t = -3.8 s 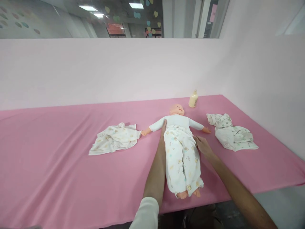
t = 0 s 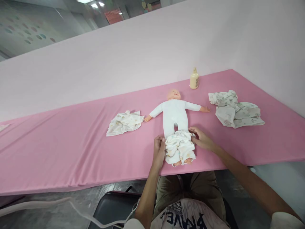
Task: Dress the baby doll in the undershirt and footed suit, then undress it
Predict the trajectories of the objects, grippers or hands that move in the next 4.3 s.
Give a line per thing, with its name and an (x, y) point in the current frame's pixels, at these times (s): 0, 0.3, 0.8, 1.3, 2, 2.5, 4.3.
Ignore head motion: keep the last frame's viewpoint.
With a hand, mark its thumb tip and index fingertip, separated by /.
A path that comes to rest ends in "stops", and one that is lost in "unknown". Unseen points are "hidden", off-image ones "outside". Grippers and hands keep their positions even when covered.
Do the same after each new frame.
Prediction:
white printed baby pants: (180, 148) (180, 149) (180, 154) (181, 159) (180, 168) (181, 172) (154, 172)
left hand: (164, 139)/(163, 136) (181, 169)/(165, 142) (179, 164)/(167, 147) (179, 163)/(171, 156) (176, 167)/(169, 153) (175, 171)/(173, 159) (117, 81)/(135, 63)
right hand: (191, 137)/(187, 131) (190, 136)/(187, 134) (192, 141)/(192, 142) (190, 167)/(188, 148) (186, 164)/(188, 161) (190, 168)/(191, 166) unknown

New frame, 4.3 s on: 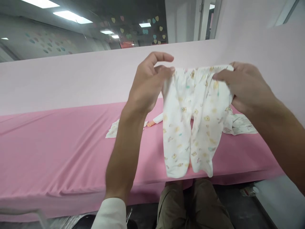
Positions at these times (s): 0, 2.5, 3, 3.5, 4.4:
white printed baby pants: (194, 114) hidden (104, 158) stops
white long-sleeved baby shirt with green print: (238, 124) (235, 124) (235, 122) (215, 110) (194, 116)

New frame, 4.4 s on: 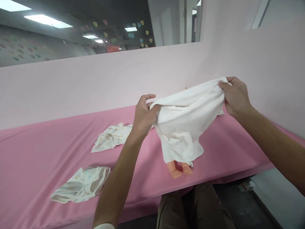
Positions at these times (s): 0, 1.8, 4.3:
baby doll with white cloth body: (178, 167) (178, 167) (181, 117)
white long-sleeved baby shirt with green print: (186, 121) (146, 188) (156, 147)
left hand: (160, 105)/(155, 96) (71, 167)/(84, 167) (161, 136)/(161, 129)
right hand: (219, 84)/(222, 82) (201, 144)/(194, 146) (186, 109)/(184, 110)

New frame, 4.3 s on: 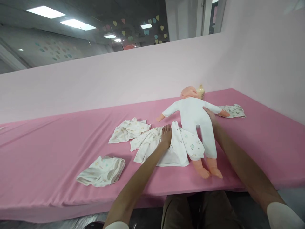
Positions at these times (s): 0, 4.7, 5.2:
baby doll with white cloth body: (195, 116) (200, 129) (198, 128)
white long-sleeved baby shirt with green print: (167, 145) (171, 138) (176, 138)
left hand: (173, 134)/(172, 126) (187, 119)/(184, 122) (167, 131)/(167, 129)
right hand: (202, 108)/(198, 109) (204, 119)/(200, 125) (200, 118)/(202, 114)

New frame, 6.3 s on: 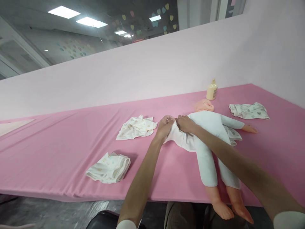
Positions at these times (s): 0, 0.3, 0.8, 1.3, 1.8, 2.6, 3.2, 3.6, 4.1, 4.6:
baby doll with white cloth body: (211, 128) (211, 128) (209, 131) (209, 131) (209, 131) (209, 131) (206, 134) (202, 132) (200, 132) (197, 133)
white long-sleeved baby shirt with green print: (183, 137) (185, 135) (185, 131) (186, 129) (186, 130) (188, 127) (194, 122) (194, 122) (224, 132) hidden
left hand: (175, 120)/(173, 119) (186, 129)/(182, 121) (179, 127)/(176, 123) (164, 125)/(164, 123) (176, 128)/(172, 122) (198, 123)/(196, 120) (228, 120)/(230, 117) (233, 119)/(233, 114) (231, 117)/(229, 111) (227, 119)/(224, 114)
right hand: (176, 125)/(176, 123) (185, 116)/(183, 117) (190, 114)/(186, 114) (191, 113)/(188, 112) (191, 115)/(186, 114) (228, 119)/(225, 118) (246, 131)/(246, 126) (250, 123)/(261, 114) (220, 120)/(225, 125) unknown

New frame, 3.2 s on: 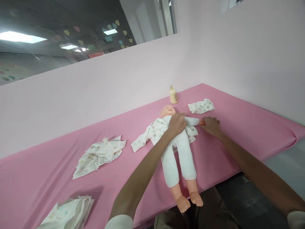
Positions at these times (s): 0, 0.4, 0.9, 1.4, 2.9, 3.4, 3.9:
baby doll with white cloth body: (173, 138) (171, 137) (169, 138) (166, 140) stops
white long-sleeved baby shirt with green print: (157, 132) (157, 132) (185, 132) hidden (186, 129) stops
left hand: (184, 121)/(187, 118) (190, 119)/(190, 114) (187, 117)/(186, 113) (185, 120)/(183, 116) (188, 116)/(185, 111) (187, 117)/(186, 112) (191, 116)/(189, 115)
right hand: (202, 125)/(203, 121) (202, 118)/(208, 109) (182, 122)/(187, 125) unknown

